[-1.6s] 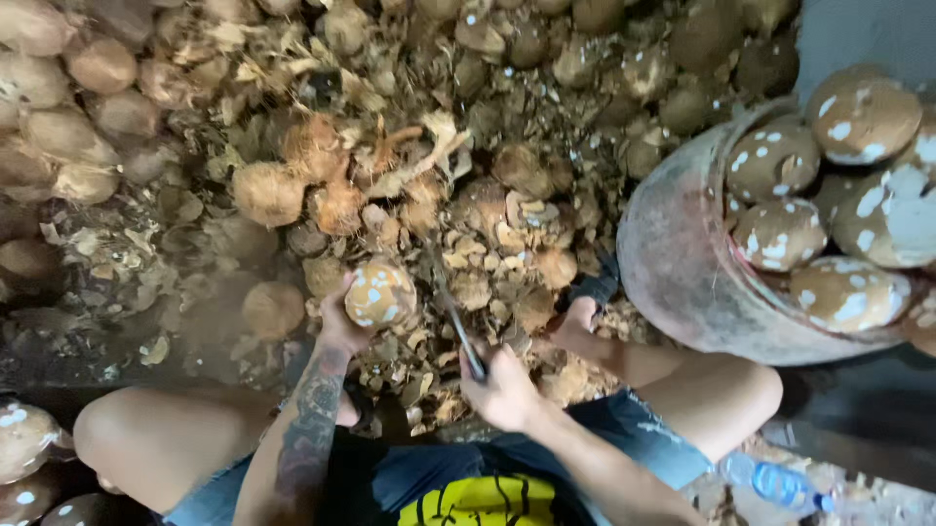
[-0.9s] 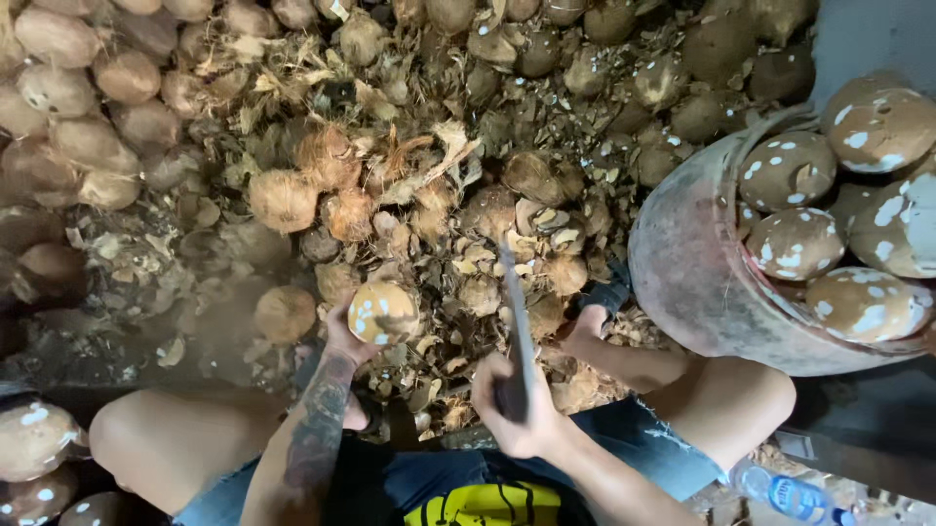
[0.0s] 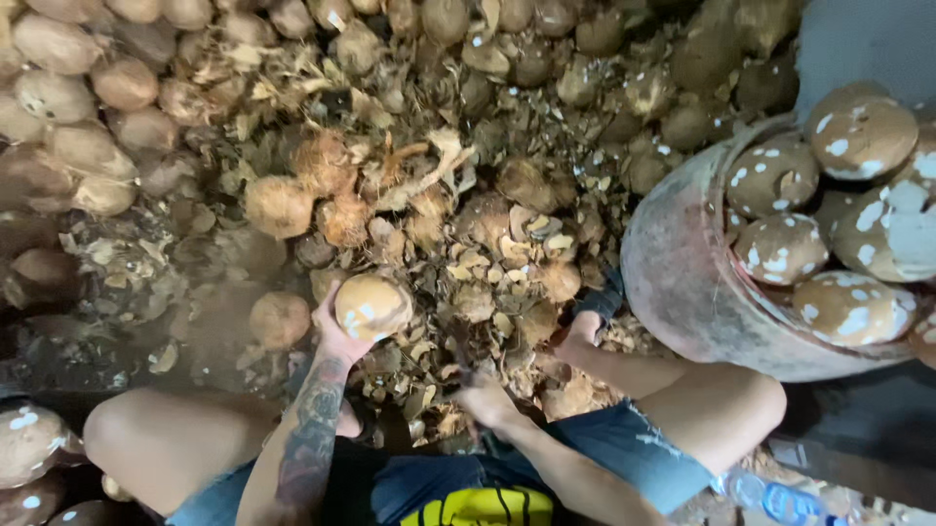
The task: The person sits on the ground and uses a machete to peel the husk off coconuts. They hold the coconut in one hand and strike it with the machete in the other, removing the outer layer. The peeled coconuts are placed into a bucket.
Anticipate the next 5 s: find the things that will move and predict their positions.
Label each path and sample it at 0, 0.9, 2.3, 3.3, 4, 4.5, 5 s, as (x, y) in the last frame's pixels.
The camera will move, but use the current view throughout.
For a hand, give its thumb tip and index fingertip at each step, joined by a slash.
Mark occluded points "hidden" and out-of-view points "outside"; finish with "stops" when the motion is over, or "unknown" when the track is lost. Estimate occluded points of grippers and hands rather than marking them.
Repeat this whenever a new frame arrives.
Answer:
shelled tan coconut with white spots: (371, 305) (375, 304) (378, 304) (384, 320) (389, 324) (374, 299) (379, 308)
curved machete: (462, 373) (538, 377) (473, 342) (423, 362) (444, 357) (449, 337) (453, 340)
left hand: (338, 290)/(367, 290) (347, 290)/(379, 286) (350, 291)/(374, 287) (368, 298)/(383, 297) (375, 307)/(389, 296) (339, 286)/(367, 286) (379, 331)/(358, 283)
right hand: (459, 411)/(451, 382) (470, 393)/(476, 411) (476, 401)/(475, 408) (451, 408)/(447, 387) (458, 402)/(470, 413) (447, 414)/(456, 409) (464, 390)/(468, 402)

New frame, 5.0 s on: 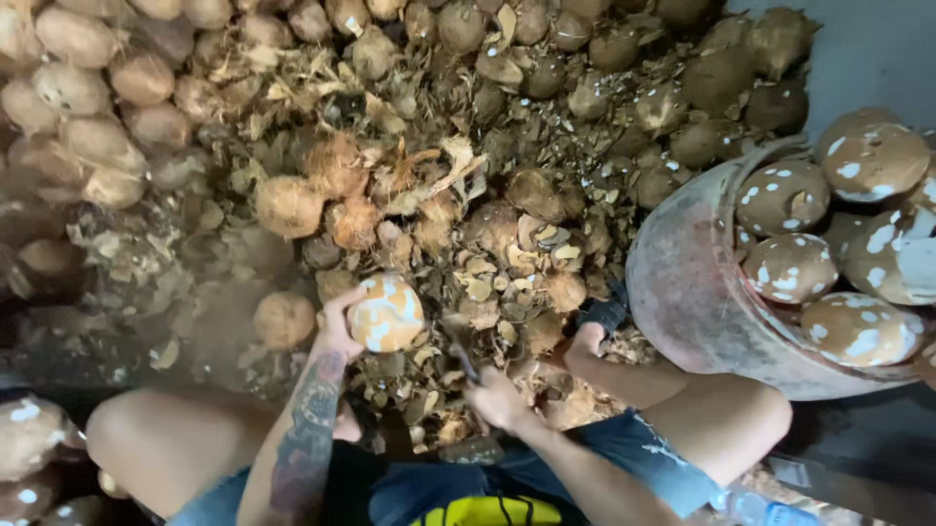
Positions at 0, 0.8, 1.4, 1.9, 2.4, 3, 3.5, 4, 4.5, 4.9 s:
shelled tan coconut with white spots: (386, 313) (377, 313) (388, 312) (385, 310) (399, 320) (384, 311) (386, 306) (377, 291) (399, 302) (395, 320)
curved machete: (459, 348) (448, 335) (441, 349) (440, 354) (435, 360) (475, 417) (431, 376) (450, 347) (461, 341) (473, 344)
left hand: (385, 335)/(367, 286) (343, 278)/(380, 267) (355, 304)/(370, 292) (351, 295)/(374, 289) (386, 297)/(400, 303) (349, 293)/(382, 297) (350, 288)/(383, 289) (328, 276)/(381, 277) (369, 290)/(397, 285) (358, 305)/(393, 299)
right hand: (468, 398)/(472, 410) (456, 400)/(475, 408) (448, 403)/(463, 404) (450, 408)/(455, 387) (458, 413)/(465, 403) (461, 438)/(473, 417) (455, 422)/(457, 396) (461, 407)/(463, 387) (469, 397)/(473, 392) (477, 401)/(481, 400)

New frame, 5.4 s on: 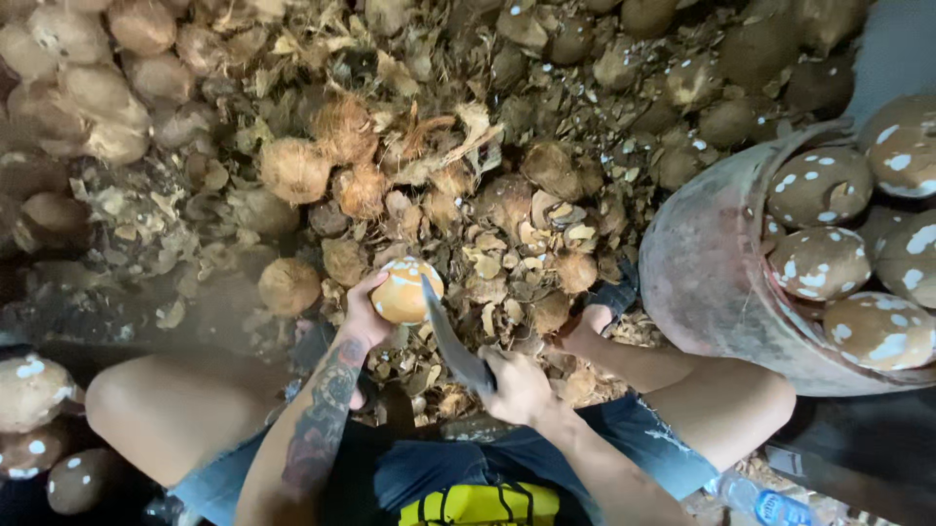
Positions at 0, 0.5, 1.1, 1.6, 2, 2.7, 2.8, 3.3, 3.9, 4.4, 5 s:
curved machete: (452, 343) (466, 328) (463, 327) (449, 331) (450, 340) (455, 333) (451, 351) (468, 324) (484, 354) (442, 352) (467, 313)
left hand: (387, 280)/(403, 275) (384, 278)/(400, 272) (370, 275)/(394, 275) (361, 274)/(387, 273) (369, 274)/(393, 273) (365, 279)/(390, 271) (367, 278)/(390, 268) (370, 278)/(395, 272) (369, 274)/(400, 275) (375, 276)/(401, 278) (367, 265)/(396, 263)
right hand: (481, 390)/(483, 374) (480, 393)/(488, 389) (468, 387)/(486, 387) (469, 392)/(488, 389) (471, 386)/(482, 380) (465, 386)/(470, 356) (468, 397)/(466, 379) (465, 386)/(476, 383) (481, 392)/(478, 378) (467, 394)/(468, 379) (469, 367)/(480, 368)

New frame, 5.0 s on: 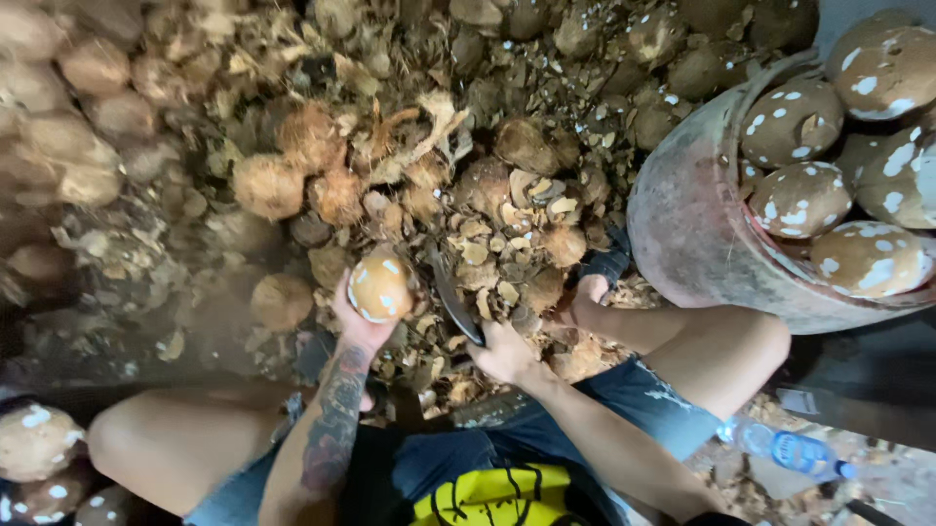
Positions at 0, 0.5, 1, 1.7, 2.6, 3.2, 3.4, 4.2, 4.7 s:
shelled tan coconut with white spots: (380, 288) (390, 300) (373, 314) (243, 217) (102, 490) (111, 471) (84, 490) (77, 486) (77, 486)
curved machete: (455, 302) (486, 258) (508, 209) hidden hidden hidden hidden (505, 233) (505, 233)
left hand: (346, 269)/(376, 263) (363, 272)/(382, 274) (350, 283)/(375, 285) (143, 249)/(170, 232) outside outside outside outside/(90, 210) (261, 280)/(235, 289)
right hand: (463, 355)/(475, 355) (479, 305)/(493, 290) (500, 249)/(517, 229) (236, 236)/(232, 207) outside/(50, 513) (35, 514)/(68, 490) outside/(7, 497) (416, 172)/(412, 156) (514, 261)/(508, 246)

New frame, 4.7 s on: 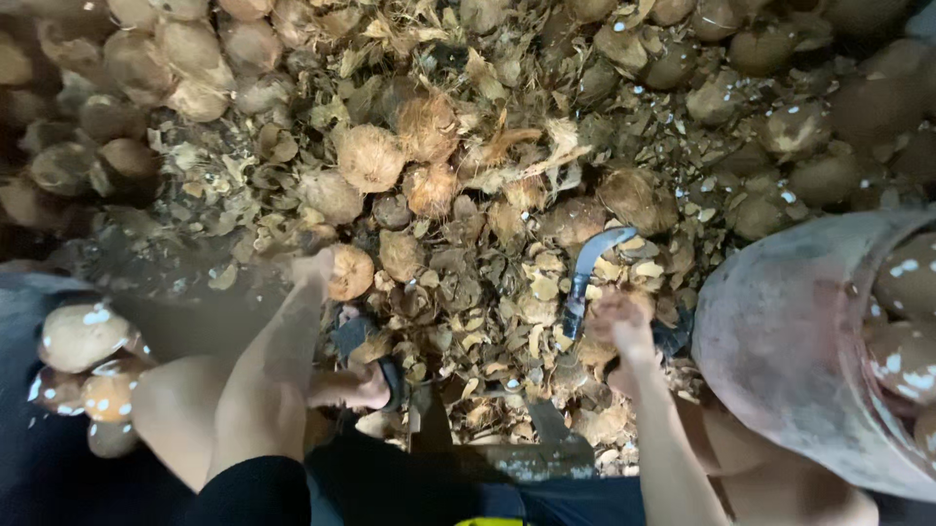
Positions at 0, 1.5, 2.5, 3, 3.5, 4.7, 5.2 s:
curved machete: (582, 273) (669, 355) (559, 336) (587, 282) (595, 301) stops
fibrous brown coconut: (345, 272) (433, 293) (440, 318) (459, 325) (467, 328) (482, 360) (510, 352)
tuft of coconut husk fibers: hidden hidden hidden hidden hidden (527, 344) (600, 293)
left hand: (342, 259)/(314, 259) (409, 276)/(432, 281) (424, 295)/(447, 304) (445, 295)/(480, 307) (460, 308)/(508, 325) (495, 331)/(511, 313) (491, 358)/(531, 336)
right hand: (603, 328)/(601, 311) (578, 422)/(583, 425) (541, 378)/(545, 382) (573, 323)/(593, 304) (560, 295)/(543, 295) (628, 310)/(579, 340) (728, 292)/(690, 292)

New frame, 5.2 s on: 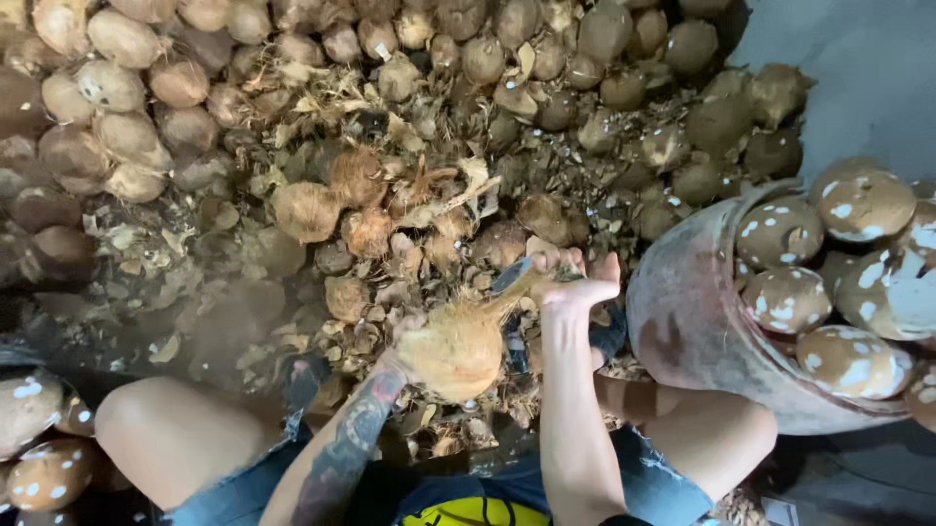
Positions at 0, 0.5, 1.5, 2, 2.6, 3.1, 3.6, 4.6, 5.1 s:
curved machete: (507, 285) (507, 285) (507, 285) (507, 285) (508, 277) (509, 271) (517, 292) (498, 339) (549, 392)
fibrous brown coconut: (453, 351) (435, 327) (468, 347) (476, 361) (370, 318) (378, 307) (384, 318) (408, 332) (389, 323)
tuft of coconut husk fibers: (524, 285) (612, 281) (504, 302) (622, 203) (463, 143) (436, 150) stops
left hand: (428, 344)/(463, 323) (397, 301)/(428, 310) (474, 312)/(469, 301) (431, 371)/(491, 328) (330, 310)/(361, 305) (346, 299)/(375, 296) (347, 305)/(368, 302) (390, 307)/(412, 306) (359, 310)/(380, 314)
right hand: (612, 256)/(585, 262) (685, 207)/(683, 209) (593, 233)/(558, 295) (751, 233)/(734, 219) (500, 173)/(511, 170) (509, 290)/(515, 283) (504, 330)/(506, 331) (461, 373)/(462, 349) (472, 420)/(467, 417)

